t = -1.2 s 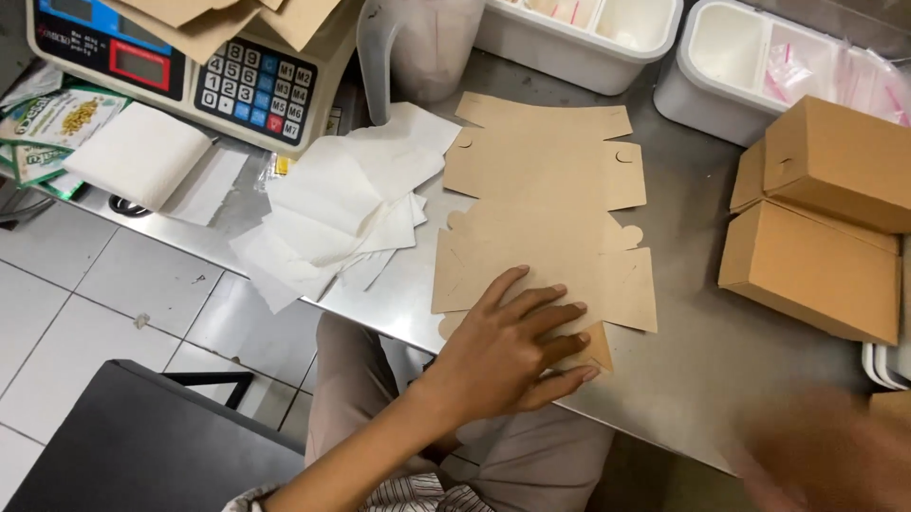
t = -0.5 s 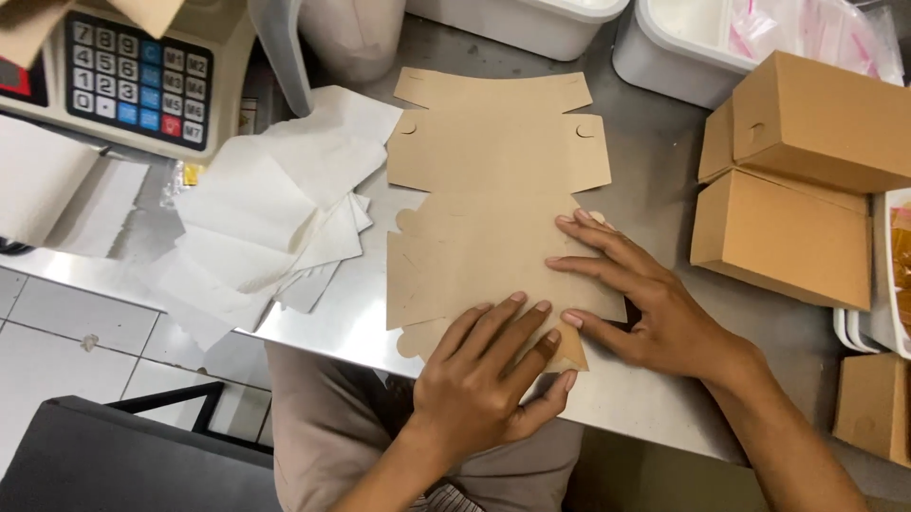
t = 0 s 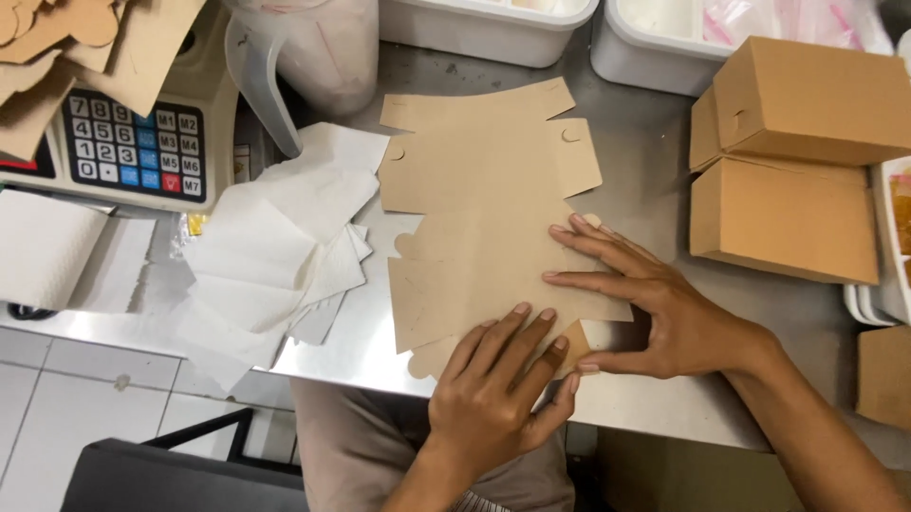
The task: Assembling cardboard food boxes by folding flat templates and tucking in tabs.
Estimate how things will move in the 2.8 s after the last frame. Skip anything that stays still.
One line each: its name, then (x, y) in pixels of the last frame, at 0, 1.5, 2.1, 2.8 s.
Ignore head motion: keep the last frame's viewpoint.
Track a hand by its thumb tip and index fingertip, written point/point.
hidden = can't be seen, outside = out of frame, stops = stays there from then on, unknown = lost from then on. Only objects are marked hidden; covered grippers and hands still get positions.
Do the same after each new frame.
flat brown cardboard box template: (494, 228) (512, 235) (521, 236) (514, 227)
left hand: (578, 369)/(565, 344) (516, 414)/(497, 381) (591, 446)/(551, 396) (499, 337)/(481, 315)
right hand: (578, 366)/(547, 278) (589, 276)/(558, 290) (526, 322)/(506, 286) (517, 334)/(494, 285)

